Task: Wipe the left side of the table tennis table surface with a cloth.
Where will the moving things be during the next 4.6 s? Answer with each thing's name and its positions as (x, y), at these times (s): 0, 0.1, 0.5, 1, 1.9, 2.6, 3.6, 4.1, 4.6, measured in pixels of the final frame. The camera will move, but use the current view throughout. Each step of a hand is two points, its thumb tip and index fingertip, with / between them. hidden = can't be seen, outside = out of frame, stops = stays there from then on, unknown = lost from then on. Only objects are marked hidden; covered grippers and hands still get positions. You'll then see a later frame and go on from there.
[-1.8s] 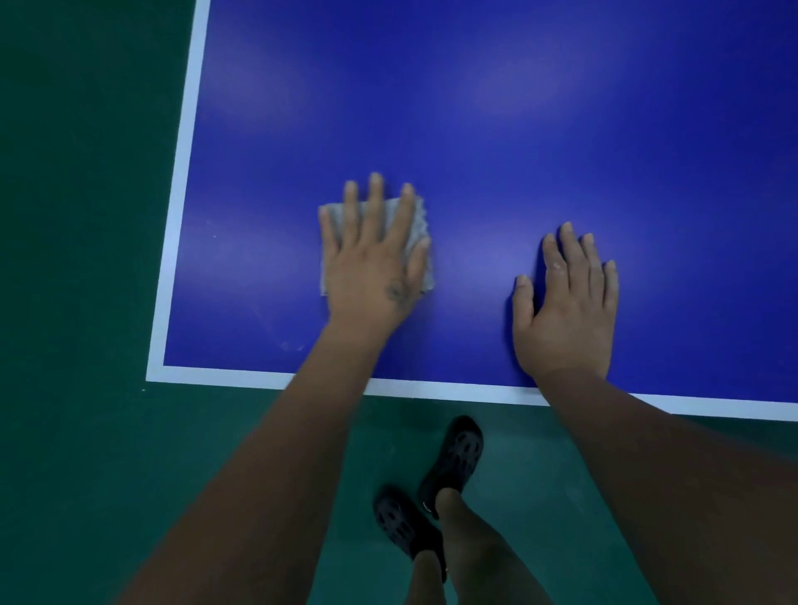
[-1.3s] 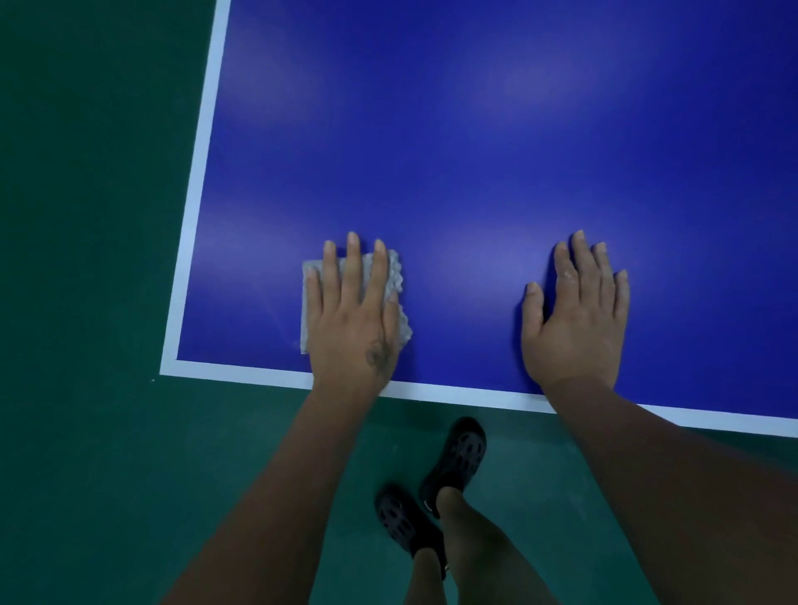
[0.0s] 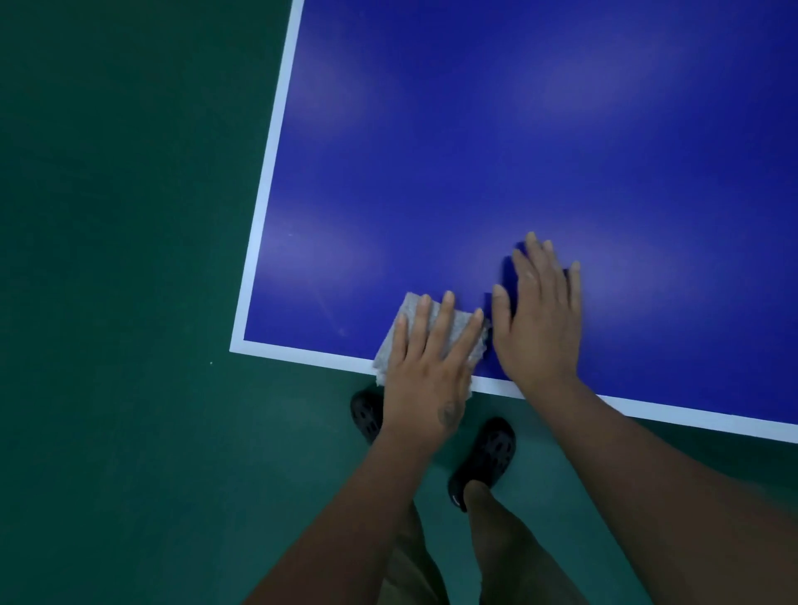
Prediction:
small grey cleaning cloth: (430, 346) (398, 336) (307, 319) (330, 307) (324, 259) (276, 198) (344, 142) (316, 115) (315, 95)
left hand: (465, 358)/(469, 310) (430, 342)/(431, 297) (337, 313)/(333, 275) (363, 308)/(364, 267) (356, 272)/(359, 222) (301, 185)/(285, 148) (372, 153)/(379, 104) (344, 112)/(345, 77) (344, 94)/(348, 60)
right hand: (508, 280)/(527, 250) (472, 269)/(489, 238) (418, 243)/(445, 209) (420, 243)/(445, 208) (431, 164)/(461, 135) (432, 166)/(461, 137) (434, 163)/(465, 134) (434, 164)/(466, 137) (420, 124)/(436, 104)

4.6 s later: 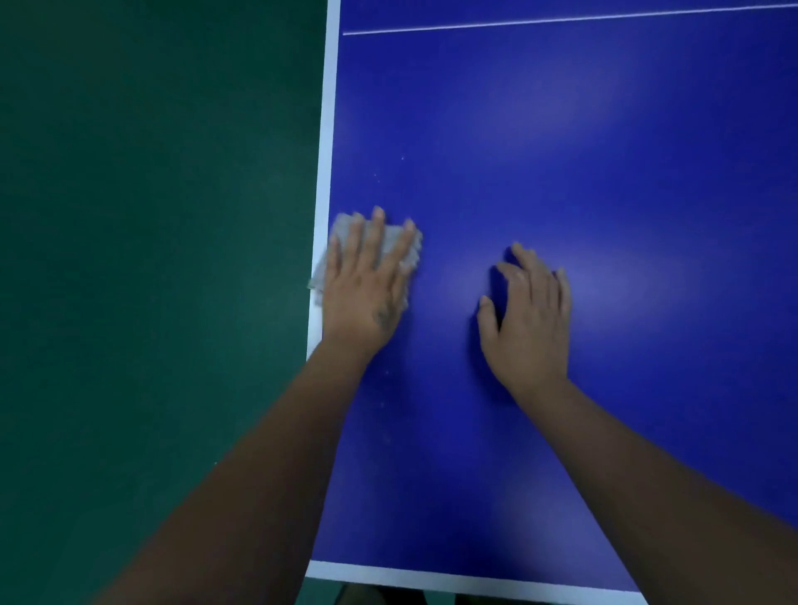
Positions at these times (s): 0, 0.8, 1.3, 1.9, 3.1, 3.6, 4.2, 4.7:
small grey cleaning cloth: (365, 262) (389, 159) (423, 128) (364, 160) (371, 288) (362, 488) (415, 503) (576, 505)
left hand: (400, 261)/(400, 221) (416, 176)/(433, 139) (459, 147)/(473, 112) (396, 157)/(384, 120) (399, 284)/(383, 243) (386, 473)/(356, 429) (443, 495)/(418, 446) (624, 522)/(611, 463)
right hand: (494, 294)/(507, 267) (493, 179)/(516, 160) (493, 178)/(517, 156) (493, 179)/(516, 160) (512, 402)/(528, 357) (599, 454)/(606, 413) (682, 485)/(706, 444) (682, 483)/(705, 443)

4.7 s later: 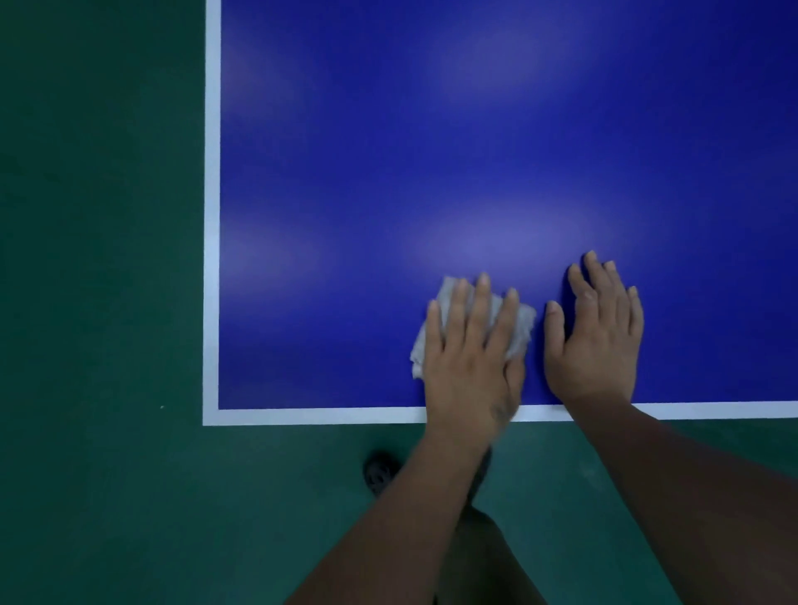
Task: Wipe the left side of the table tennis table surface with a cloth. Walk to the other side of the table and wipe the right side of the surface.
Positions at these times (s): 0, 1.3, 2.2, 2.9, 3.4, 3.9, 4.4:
small grey cleaning cloth: (471, 334) (468, 346) (450, 457) outside outside outside outside
left hand: (512, 343)/(501, 291) (507, 354)/(501, 302) (446, 462)/(453, 424) outside outside outside outside
right hand: (563, 303)/(585, 269) (562, 303)/(586, 269) (543, 402)/(547, 364) outside outside outside outside

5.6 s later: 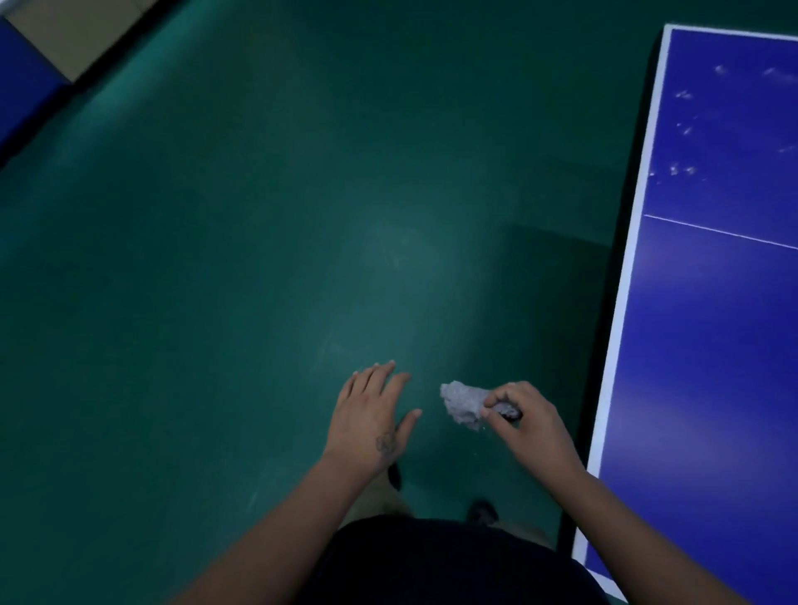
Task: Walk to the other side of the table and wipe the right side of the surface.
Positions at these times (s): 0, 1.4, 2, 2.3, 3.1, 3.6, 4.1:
small grey cleaning cloth: (473, 404) (549, 147) (550, 54) (570, 24) outside outside outside
left hand: (416, 410)/(404, 379) (501, 131)/(496, 126) (509, 44)/(512, 43) (534, 14)/(536, 13) outside outside outside
right hand: (484, 416)/(489, 414) (556, 160)/(559, 152) (554, 66)/(556, 55) (573, 36)/(576, 25) outside outside outside

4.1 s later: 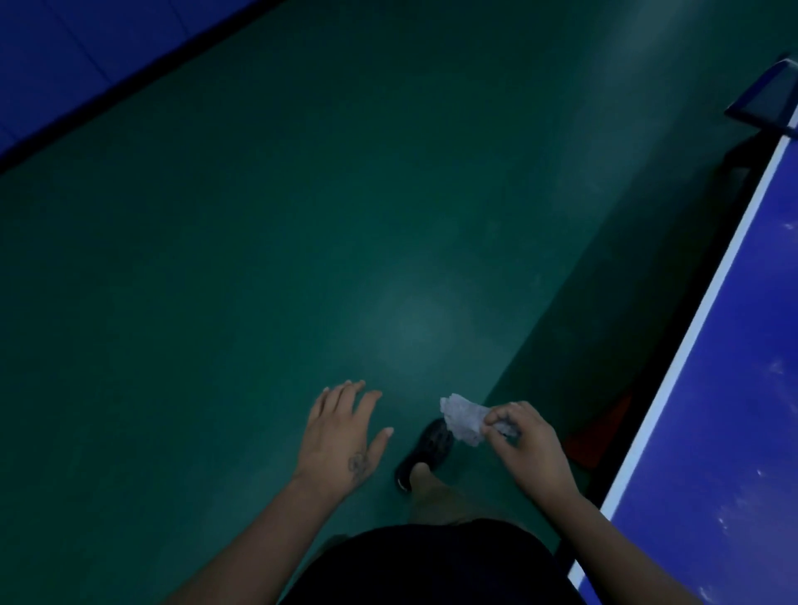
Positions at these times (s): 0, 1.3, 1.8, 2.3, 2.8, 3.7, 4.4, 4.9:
small grey cleaning cloth: (471, 419) (611, 182) (726, 156) (789, 136) outside outside outside outside
left hand: (386, 427)/(373, 399) (553, 150)/(549, 149) (686, 124)/(678, 125) (757, 108)/(751, 112) (790, 104)/(784, 116) outside outside outside
right hand: (488, 435)/(489, 433) (612, 196)/(620, 188) (730, 170)/(735, 162) (789, 147)/(797, 139) outside outside outside outside

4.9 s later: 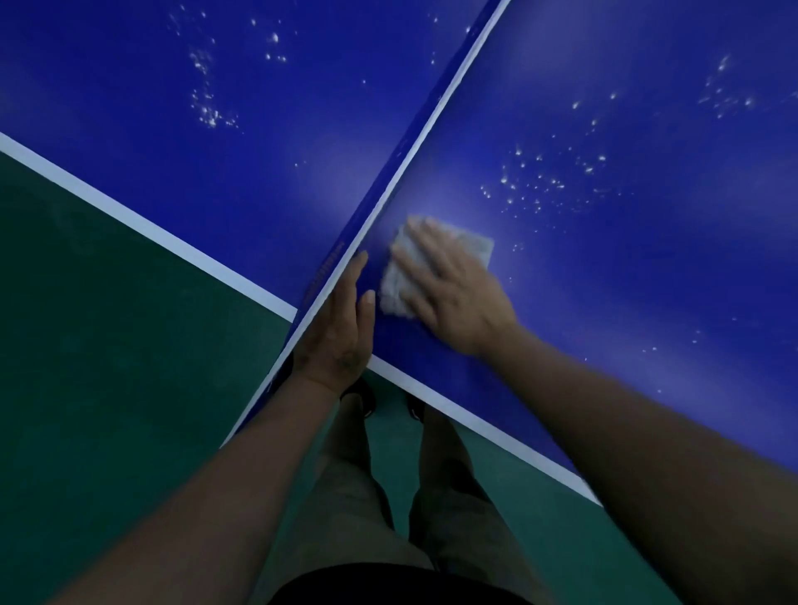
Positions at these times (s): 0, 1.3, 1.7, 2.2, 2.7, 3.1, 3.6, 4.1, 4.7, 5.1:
small grey cleaning cloth: (435, 269) (582, 29) outside (618, 27) outside outside outside (719, 84) (708, 52) outside
left hand: (361, 290)/(352, 252) (514, 144)/(498, 90) (523, 123)/(511, 69) (522, 126)/(512, 72) (521, 129)/(512, 75) stops
right hand: (406, 287)/(400, 241) (548, 30)/outside outside (580, 33)/outside outside outside outside (685, 83)/(724, 45) (680, 50)/(687, 12) outside

